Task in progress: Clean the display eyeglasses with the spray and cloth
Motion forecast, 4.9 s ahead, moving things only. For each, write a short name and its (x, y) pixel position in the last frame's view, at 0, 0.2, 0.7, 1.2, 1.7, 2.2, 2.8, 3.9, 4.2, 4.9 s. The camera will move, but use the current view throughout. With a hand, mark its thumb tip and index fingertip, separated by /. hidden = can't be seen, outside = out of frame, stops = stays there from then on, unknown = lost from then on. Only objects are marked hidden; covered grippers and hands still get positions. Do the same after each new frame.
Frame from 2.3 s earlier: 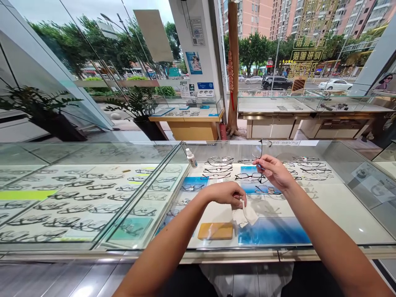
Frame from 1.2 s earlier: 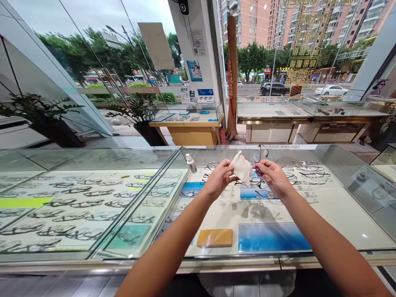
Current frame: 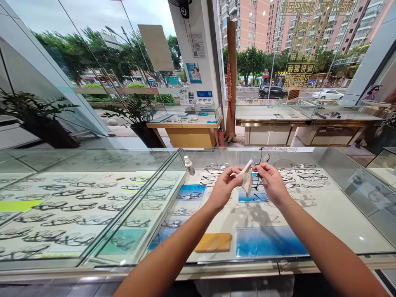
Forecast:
beige cleaning cloth: (246, 178) (251, 179) (250, 184) (248, 184) (243, 183) (241, 183) (237, 171) (235, 177) (235, 177) (225, 176)
black half-rim eyeglasses: (258, 169) (257, 169) (254, 171) (251, 171) (250, 172) (249, 173) (245, 175) (244, 189) (240, 186) (247, 172)
left hand: (247, 177)/(240, 178) (248, 178)/(246, 183) (254, 183)/(252, 188) (253, 182)/(254, 180) (252, 180)/(248, 183) (246, 176)/(245, 186) (230, 165)/(240, 169) (242, 175)/(238, 180) (238, 170)/(242, 182) (236, 172)/(229, 179)
right hand: (255, 165)/(256, 169) (255, 167)/(255, 171) (252, 171)/(253, 176) (251, 173)/(251, 175) (250, 173)/(248, 175) (248, 177)/(247, 177) (245, 178)/(249, 184) (241, 189)/(243, 197) (244, 186)/(245, 193) (258, 172)/(258, 177)

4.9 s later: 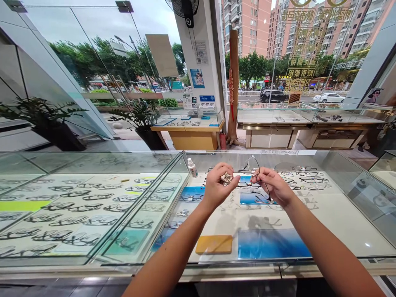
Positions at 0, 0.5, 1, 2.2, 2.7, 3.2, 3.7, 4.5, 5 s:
beige cleaning cloth: (227, 177) (231, 178) (232, 177) (210, 143) (210, 140) (210, 140) (211, 140) (206, 132) (205, 131)
black half-rim eyeglasses: (249, 174) (250, 182) (251, 178) (252, 130) (252, 128) (256, 128) (255, 128) (255, 126) (254, 125)
left hand: (238, 174)/(231, 180) (250, 185)/(243, 164) (248, 182)/(239, 164) (242, 138)/(216, 121) (242, 136)/(216, 118) (242, 139)/(221, 119) (242, 138)/(222, 119) (237, 134)/(221, 116) (237, 132)/(220, 116)
right hand: (259, 174)/(260, 179) (254, 181)/(256, 188) (259, 173)/(257, 175) (265, 145)/(281, 127) (272, 139)/(282, 120) (277, 138)/(284, 118) (280, 137)/(283, 117) (281, 133)/(289, 115) (280, 134)/(289, 119)

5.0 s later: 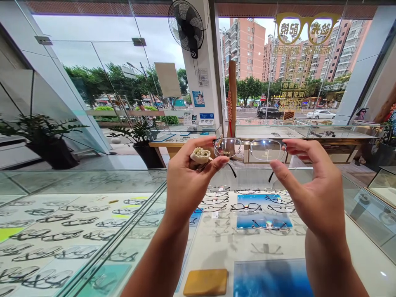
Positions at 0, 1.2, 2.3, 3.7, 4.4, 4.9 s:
beige cleaning cloth: (200, 156) (207, 164) (207, 164) (208, 163) (212, 168) (209, 172)
black half-rim eyeglasses: (249, 149) (247, 147) (239, 144) (246, 145) (251, 151) (249, 152)
left hand: (232, 157)/(216, 140) (236, 157)/(217, 138) (230, 153)/(203, 134) (240, 157)/(214, 134) (244, 162)/(217, 137) (246, 163)/(214, 142)
right hand: (274, 159)/(282, 144) (273, 154)/(276, 136) (265, 149)/(267, 132) (281, 139)/(274, 140) (296, 141)/(267, 131) (285, 139)/(270, 142)

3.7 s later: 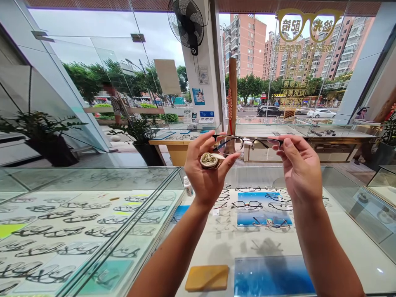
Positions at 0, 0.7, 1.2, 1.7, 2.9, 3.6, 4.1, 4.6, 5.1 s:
beige cleaning cloth: (210, 160) (214, 165) (211, 169) (212, 169) (234, 171) (215, 174) (213, 183) stops
black half-rim eyeglasses: (248, 143) (253, 149) (251, 149) (249, 149) (256, 169) (240, 168) (248, 190) (249, 195) hidden
left hand: (242, 155)/(216, 131) (246, 159)/(219, 135) (248, 161)/(216, 139) (245, 158)/(215, 140) (248, 155)/(243, 166) (224, 170)/(220, 174) (221, 179)/(216, 184) stops
right hand: (283, 137)/(275, 138) (298, 139)/(269, 129) (288, 136)/(272, 140) (285, 134)/(268, 144) (251, 169)/(244, 159) (250, 174)/(250, 177) (251, 194)/(251, 196) (249, 197)/(250, 196) (247, 193)/(249, 194)

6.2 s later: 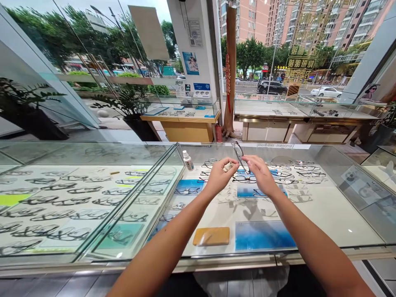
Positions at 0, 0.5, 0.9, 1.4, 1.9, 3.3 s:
thin dark-framed eyeglasses: (241, 158) (237, 160) (237, 162) (240, 166) (245, 168) (240, 169)
left hand: (240, 164)/(237, 166) (237, 164)/(235, 167) (234, 165)/(231, 168) (234, 168)/(233, 167) (232, 167)/(233, 166) (242, 174)/(237, 174)
right hand: (247, 160)/(238, 159) (243, 165)/(234, 161) (241, 166)/(233, 167) (240, 165)/(239, 172) (244, 163)/(246, 166) (241, 170)/(243, 173)

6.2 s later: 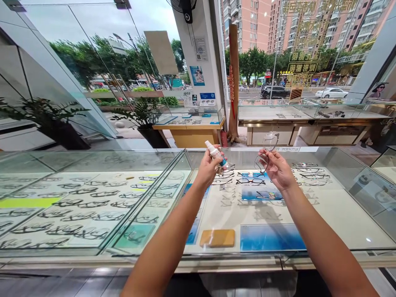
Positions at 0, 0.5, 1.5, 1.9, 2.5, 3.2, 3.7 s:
thin dark-framed eyeglasses: (266, 154) (253, 165) (243, 177) (251, 169) (259, 163) stops
small white spray bottle: (216, 154) (222, 169) (228, 173) (239, 179) (195, 151) (197, 163) (197, 162)
left hand: (224, 158)/(217, 149) (221, 156)/(225, 172) (232, 160)/(228, 180) (246, 176)/(233, 189) (200, 152)/(200, 154) (201, 164)/(198, 164) (204, 163)/(199, 165)
right hand: (268, 154)/(269, 154) (250, 164)/(254, 169) (241, 175)/(245, 179) (250, 166)/(252, 170) (257, 159)/(259, 162) stops

